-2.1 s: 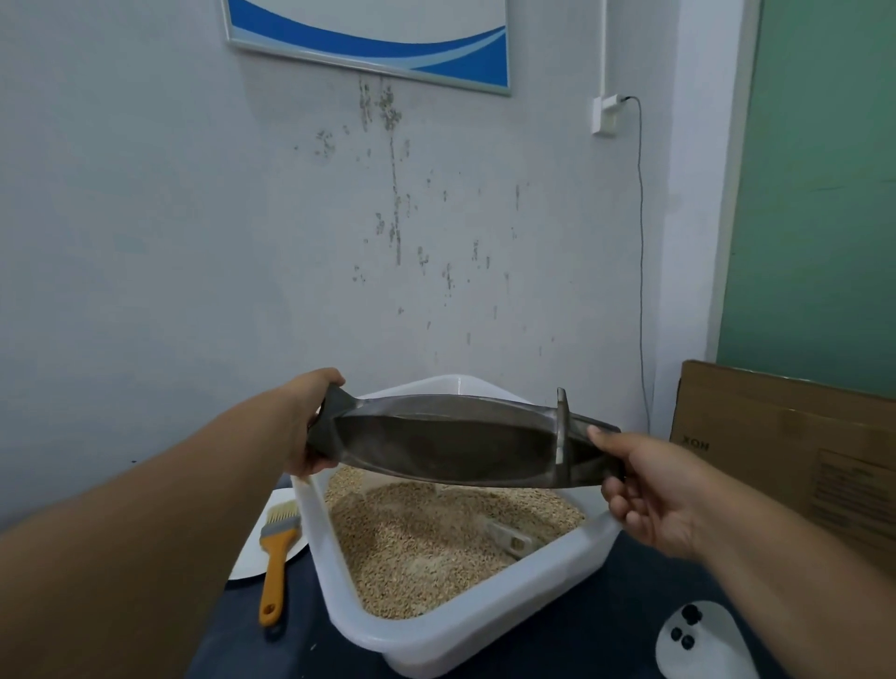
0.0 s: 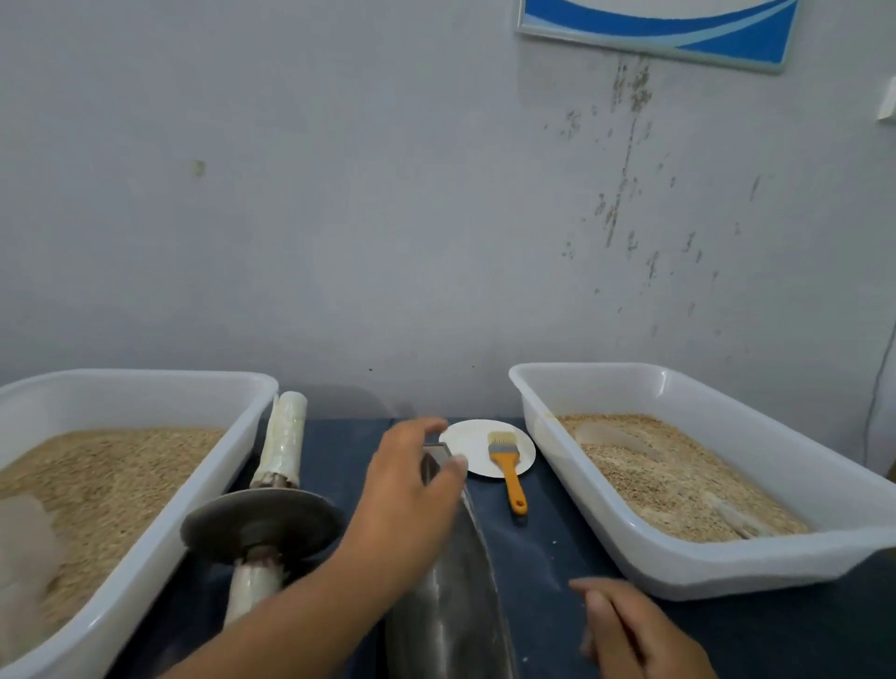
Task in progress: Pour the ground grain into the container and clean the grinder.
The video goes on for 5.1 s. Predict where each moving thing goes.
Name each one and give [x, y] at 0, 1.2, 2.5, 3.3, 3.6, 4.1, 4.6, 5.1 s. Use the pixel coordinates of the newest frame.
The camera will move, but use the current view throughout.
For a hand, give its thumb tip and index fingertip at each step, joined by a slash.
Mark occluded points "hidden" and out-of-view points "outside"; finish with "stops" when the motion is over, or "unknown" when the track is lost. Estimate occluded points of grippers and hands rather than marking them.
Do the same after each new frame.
boat-shaped metal grinder trough: [448, 602] [448, 602] [448, 602] [448, 602] [448, 602] [448, 602] [448, 602] [453, 633]
orange-handled brush: [508, 469] [443, 498] [432, 488] [493, 632] [467, 564] [480, 562] [558, 539] [600, 594]

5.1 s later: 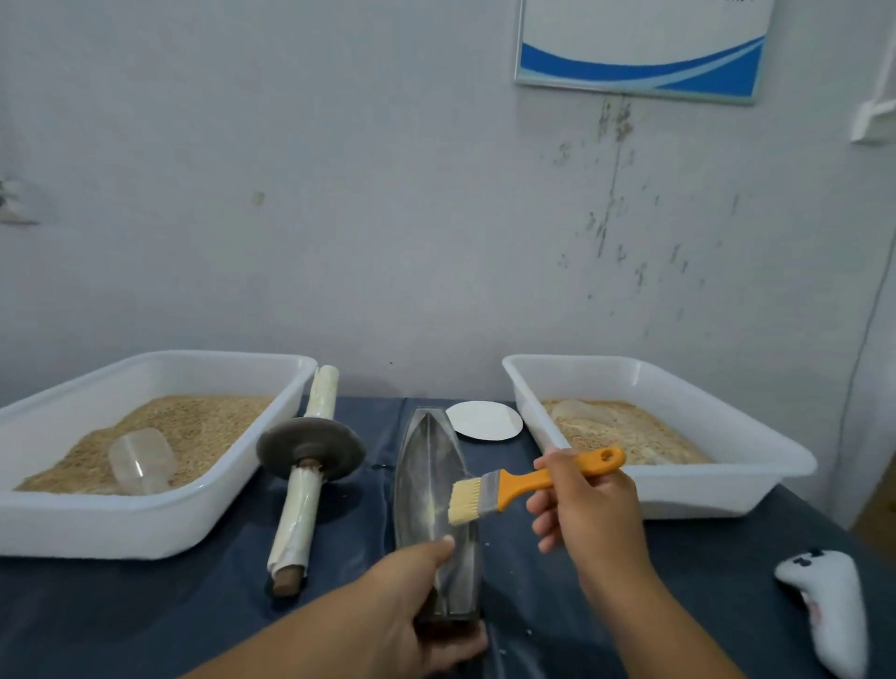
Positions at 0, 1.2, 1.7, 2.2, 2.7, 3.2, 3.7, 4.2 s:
boat-shaped metal grinder trough: [433, 504] [605, 341] [665, 371] [655, 358] [657, 365] [658, 369] [661, 371] [566, 327]
orange-handled brush: [529, 482] [707, 332] [657, 404] [684, 372] [679, 385] [697, 388] [691, 398] [759, 398]
left hand: [465, 562]/[455, 586] [524, 366]/[546, 360] [571, 390]/[602, 383] [568, 383]/[592, 371] [569, 389]/[597, 371] [572, 392]/[600, 374] [571, 391]/[601, 376] [551, 391]/[558, 384]
right hand: [549, 452]/[532, 470] [699, 326]/[681, 329] [654, 412]/[638, 387] [679, 375]/[658, 353] [678, 380]/[662, 377] [696, 376]/[679, 383] [680, 402]/[667, 376] [777, 396]/[755, 383]

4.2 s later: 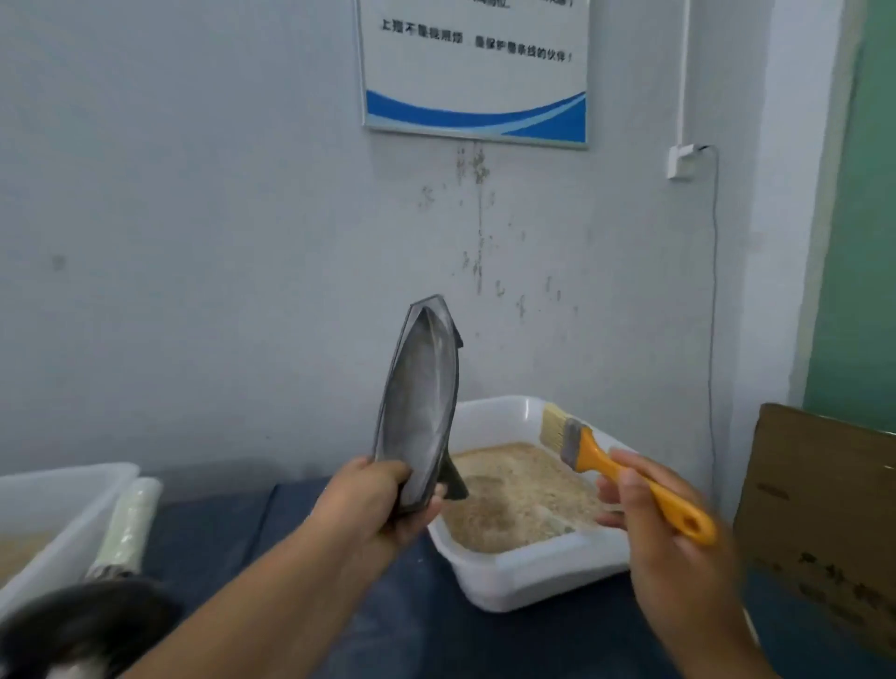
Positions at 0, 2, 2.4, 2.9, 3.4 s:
boat-shaped metal grinder trough: [419, 399] [267, 647] stops
orange-handled brush: [616, 470] [326, 520] [342, 520] stops
metal grinding wheel with white handles: [84, 630] [84, 630] [96, 620] [236, 554] [271, 580]
left hand: [409, 481]/[420, 467] outside outside [173, 631]/[193, 591] [211, 630]/[225, 590]
right hand: [632, 468]/[611, 452] [340, 555]/[330, 513] [365, 583]/[339, 556] [389, 571]/[366, 562] [392, 571]/[373, 557]

